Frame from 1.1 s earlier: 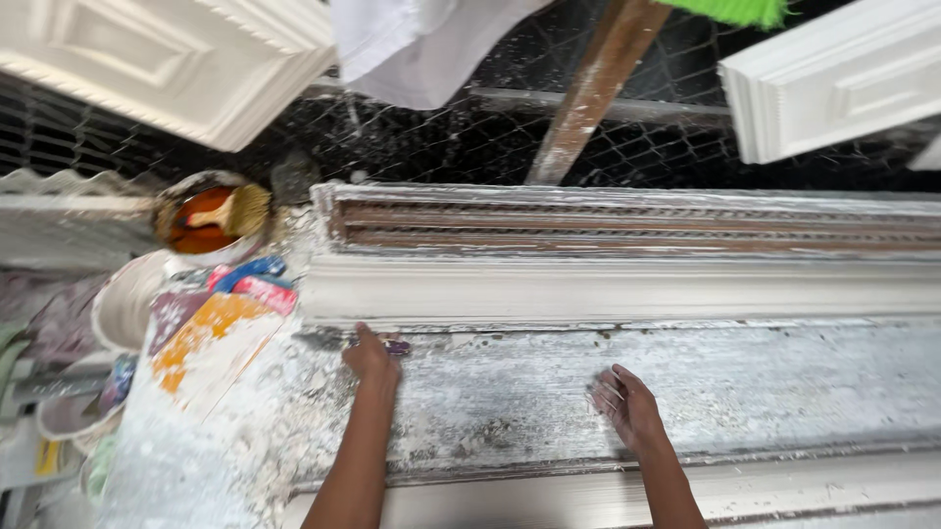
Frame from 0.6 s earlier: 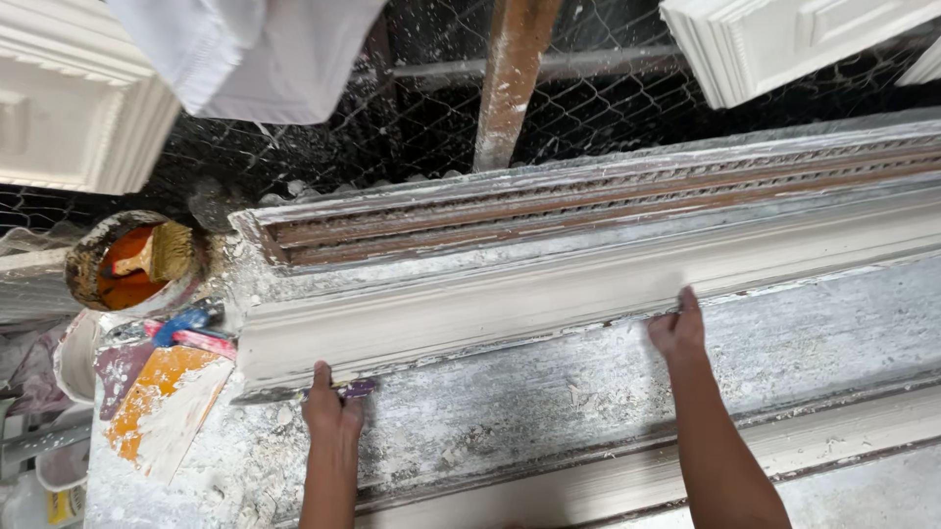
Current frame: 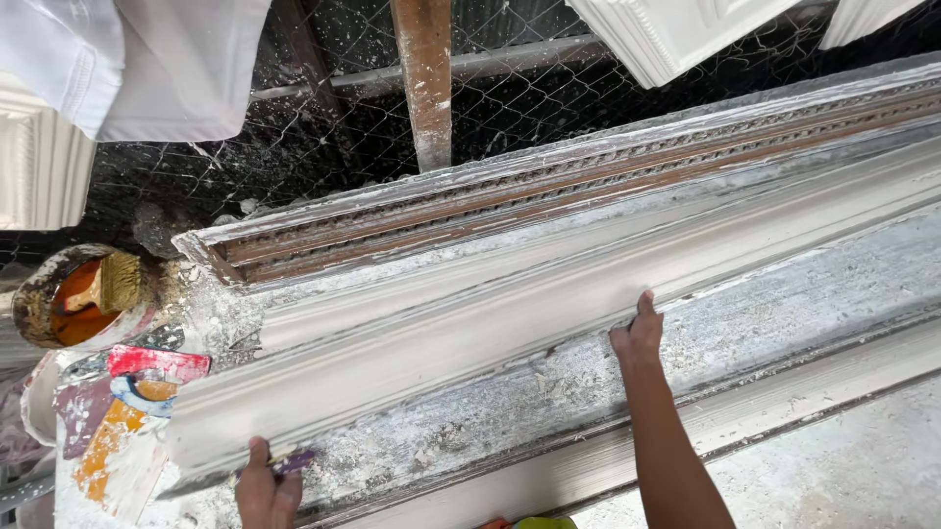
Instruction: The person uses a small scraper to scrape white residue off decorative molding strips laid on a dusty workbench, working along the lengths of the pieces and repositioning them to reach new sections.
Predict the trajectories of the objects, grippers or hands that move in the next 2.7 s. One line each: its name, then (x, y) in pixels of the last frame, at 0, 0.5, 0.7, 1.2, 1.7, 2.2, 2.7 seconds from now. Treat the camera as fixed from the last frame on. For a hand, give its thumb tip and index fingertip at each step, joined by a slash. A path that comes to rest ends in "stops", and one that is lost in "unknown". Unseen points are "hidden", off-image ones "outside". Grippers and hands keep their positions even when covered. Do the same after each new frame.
long white plaster molding strip: (559, 306) (518, 355) (530, 363) (593, 355) (556, 342) stops
small purple-handled scraper knife: (268, 467) (291, 474) (300, 476) (322, 482) (367, 459) outside (270, 492)
left hand: (251, 437)/(267, 434) (221, 470)/(245, 466) (246, 467)/(270, 466) (293, 447)/(320, 450) (322, 443)/(328, 459) outside (276, 516)/(271, 512)
right hand: (650, 288)/(634, 286) (604, 348)/(584, 350) (596, 368)/(577, 366) (675, 349)/(664, 367) (532, 346)/(547, 318) (446, 405)/(447, 367) (277, 472)/(264, 419)

